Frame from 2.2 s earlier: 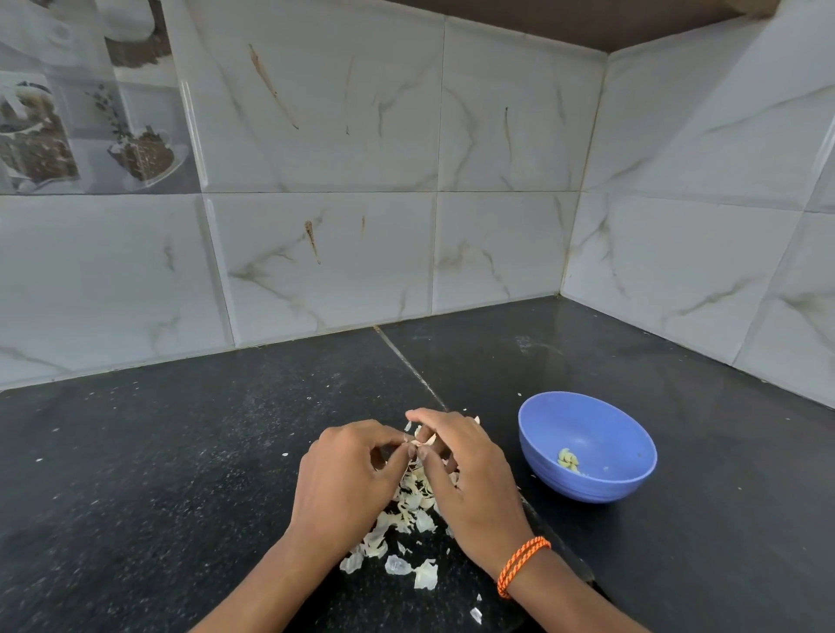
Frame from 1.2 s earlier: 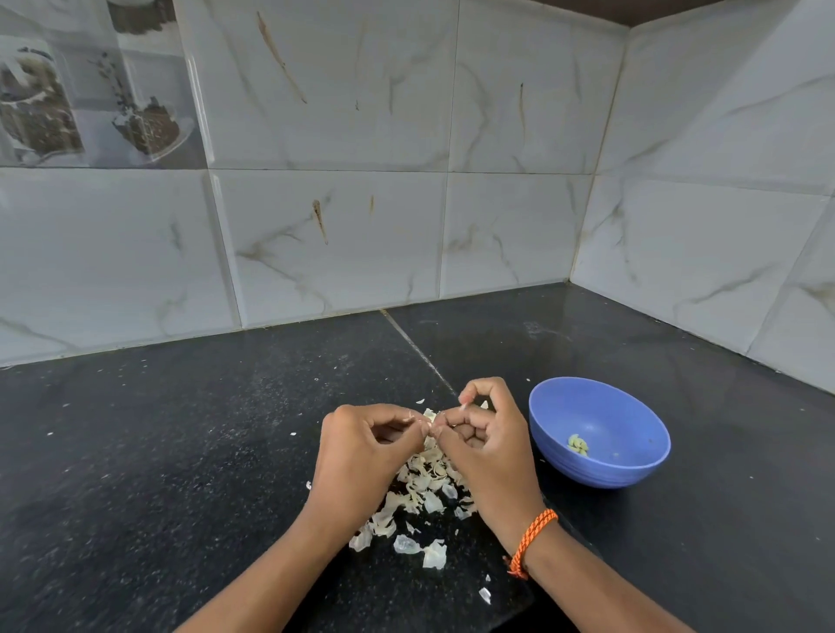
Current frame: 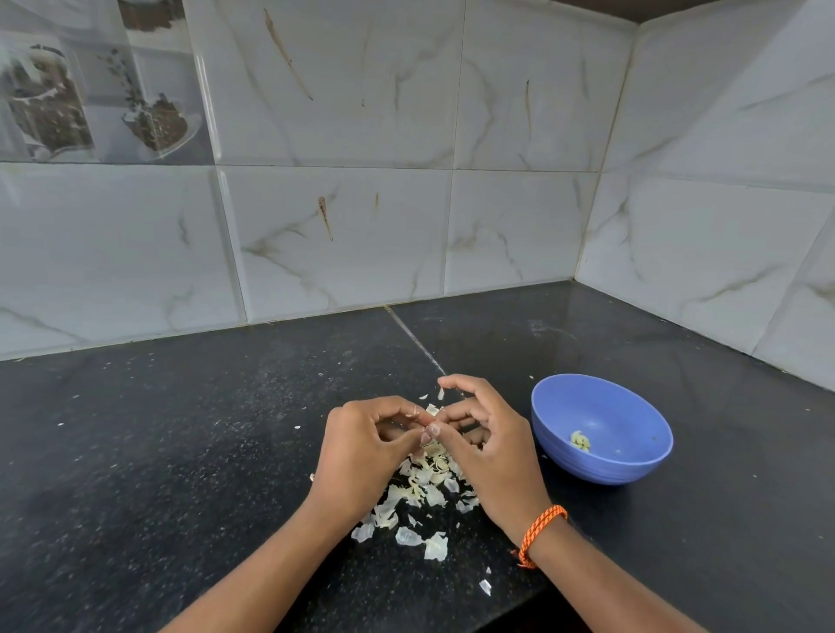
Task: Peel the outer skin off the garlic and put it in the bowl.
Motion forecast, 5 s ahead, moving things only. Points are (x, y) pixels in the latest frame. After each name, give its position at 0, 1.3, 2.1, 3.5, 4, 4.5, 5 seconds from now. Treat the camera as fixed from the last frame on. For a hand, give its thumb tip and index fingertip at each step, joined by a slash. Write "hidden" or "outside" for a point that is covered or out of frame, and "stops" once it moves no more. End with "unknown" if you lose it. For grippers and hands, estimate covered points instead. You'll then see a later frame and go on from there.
left hand: (428, 429)/(432, 422) (394, 403)/(408, 409) (347, 402)/(368, 395) (428, 421)/(430, 432) (425, 416)/(426, 433) (426, 414)/(430, 427) (423, 403)/(434, 415)
right hand: (433, 421)/(441, 383) (405, 445)/(401, 448) (388, 435)/(371, 442) (438, 421)/(459, 381) (436, 421)/(451, 374) (434, 424)/(449, 374) (445, 412)/(459, 370)

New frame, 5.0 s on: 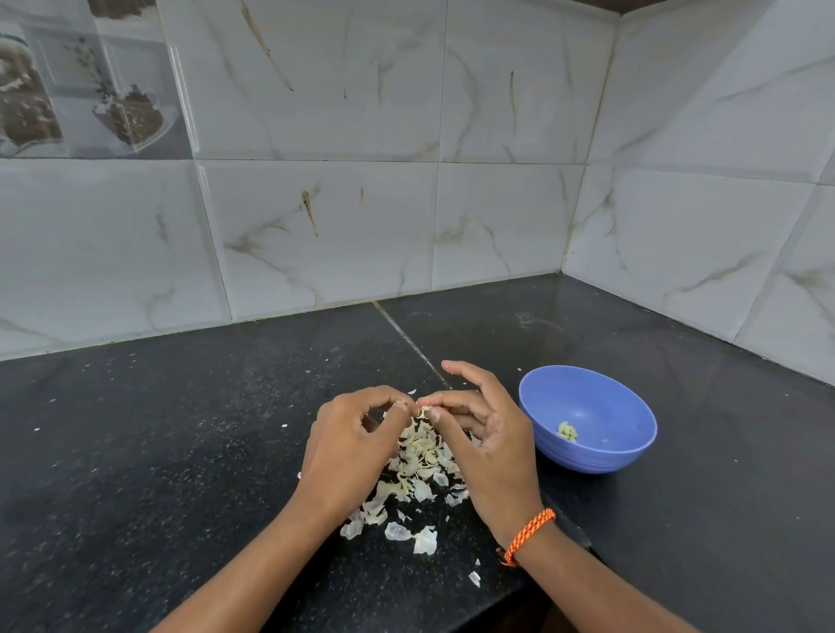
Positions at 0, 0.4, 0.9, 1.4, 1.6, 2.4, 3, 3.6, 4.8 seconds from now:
small garlic clove: (420, 410) (423, 413) (421, 413) (428, 420) (430, 422) (420, 417) (422, 421) (415, 421) (564, 369)
left hand: (410, 397)/(421, 410) (421, 414)/(421, 411) (415, 412)/(416, 416) (421, 423)/(425, 422) (423, 427)/(427, 425) (415, 418)/(418, 420) (424, 422)/(414, 420) (411, 412)/(416, 419) (382, 397)/(386, 408)
right hand: (432, 406)/(446, 363) (427, 411)/(449, 369) (430, 413)/(442, 368) (424, 421)/(444, 377) (428, 422)/(445, 383) (443, 413)/(436, 385) (427, 413)/(439, 385) (413, 419)/(437, 378) (564, 366)/(575, 371)

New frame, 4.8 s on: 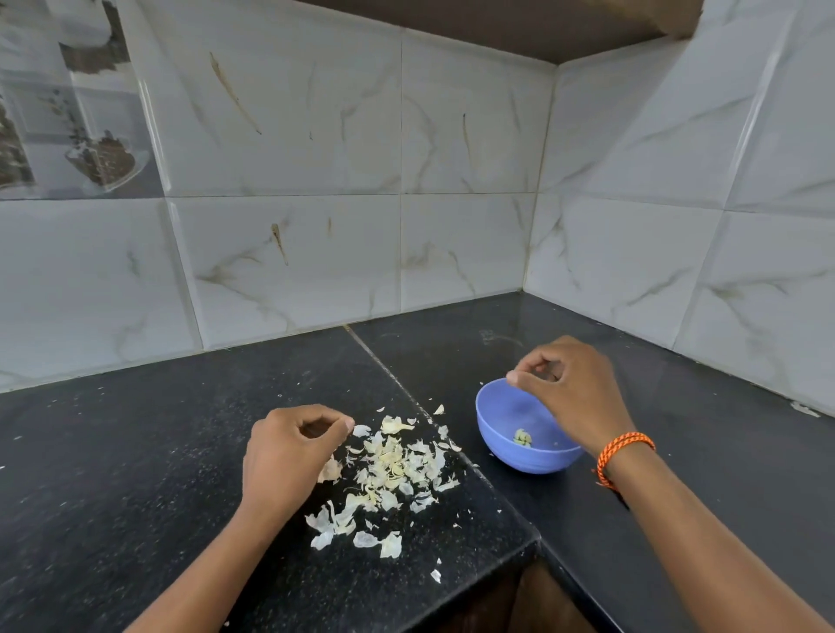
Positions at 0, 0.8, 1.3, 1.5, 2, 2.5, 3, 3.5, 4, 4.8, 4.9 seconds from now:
left hand: (348, 415)/(353, 424) (334, 441)/(362, 436) (343, 474)/(351, 456) (349, 463)/(354, 440) (348, 456)/(356, 447) (349, 439)/(360, 426) (380, 435)/(373, 442) (360, 429)/(360, 431) (366, 433)/(367, 431) (368, 434)/(374, 424) (368, 435)/(374, 422)
right hand: (512, 377)/(520, 382) (347, 513)/(329, 493) (400, 436)/(380, 444) (409, 444)/(395, 439) (371, 456)/(358, 459) (383, 433)/(379, 435) (379, 436)/(382, 430) (404, 433)/(387, 440) (418, 430)/(395, 433) (398, 441)/(389, 434) (397, 444)/(389, 440)

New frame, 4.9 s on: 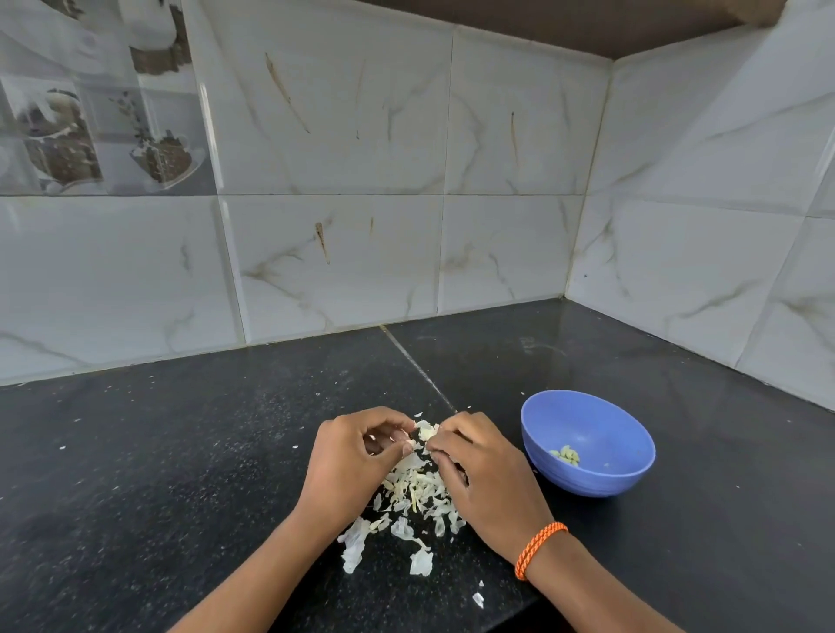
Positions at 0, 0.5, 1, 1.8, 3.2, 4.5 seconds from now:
small garlic clove: (415, 444) (415, 448) (414, 442) (424, 435) (446, 425) (432, 434)
left hand: (408, 441)/(415, 429) (415, 447)/(421, 427) (420, 442)/(422, 417) (421, 435)/(424, 417) (394, 417)/(397, 445) (423, 435)/(420, 431)
right hand: (438, 453)/(430, 448) (433, 449)/(422, 439) (424, 448)/(409, 433) (435, 434)/(428, 430) (451, 418)/(442, 424) (437, 440)/(433, 397)

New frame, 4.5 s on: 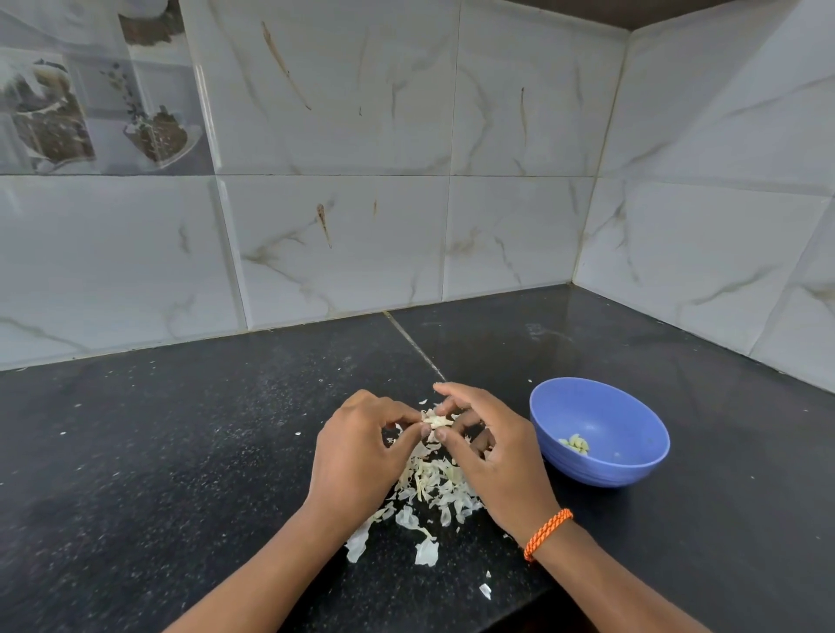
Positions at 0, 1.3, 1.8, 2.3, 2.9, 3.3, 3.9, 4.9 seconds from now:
left hand: (428, 423)/(425, 419) (430, 426)/(432, 423) (426, 422)/(422, 424) (420, 418)/(421, 423) (407, 392)/(423, 414) (428, 417)/(415, 423) stops
right hand: (442, 428)/(439, 385) (444, 427)/(436, 394) (434, 426)/(438, 387) (420, 425)/(448, 371) (444, 420)/(468, 358) (448, 423)/(463, 365) (452, 413)/(462, 373) (444, 418)/(433, 391)

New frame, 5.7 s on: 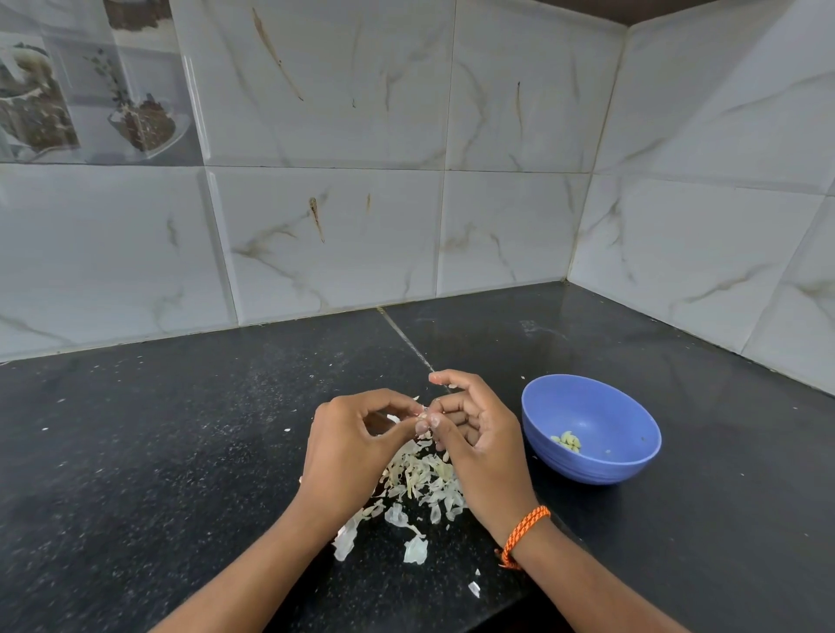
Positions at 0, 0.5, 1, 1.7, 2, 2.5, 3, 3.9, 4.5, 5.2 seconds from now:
small garlic clove: (425, 416) (427, 419) (420, 418) (420, 414) (421, 416) (422, 415) (461, 389) hidden hidden hidden
left hand: (429, 417)/(425, 412) (423, 423)/(415, 416) (423, 420)/(413, 415) (413, 410)/(405, 405) (417, 415)/(407, 408) (420, 413)/(415, 397) (390, 385)/(393, 418) (396, 420)/(398, 417) (408, 431)/(417, 432) (424, 431)/(422, 431)
right hand: (433, 413)/(434, 380) (446, 404)/(431, 386) (421, 415)/(431, 380) (438, 410)/(431, 385) (438, 415)/(430, 377) (436, 410)/(440, 364) (474, 386)/(459, 345) (461, 403)/(443, 398) (458, 442)/(450, 459) (421, 433)/(430, 401)

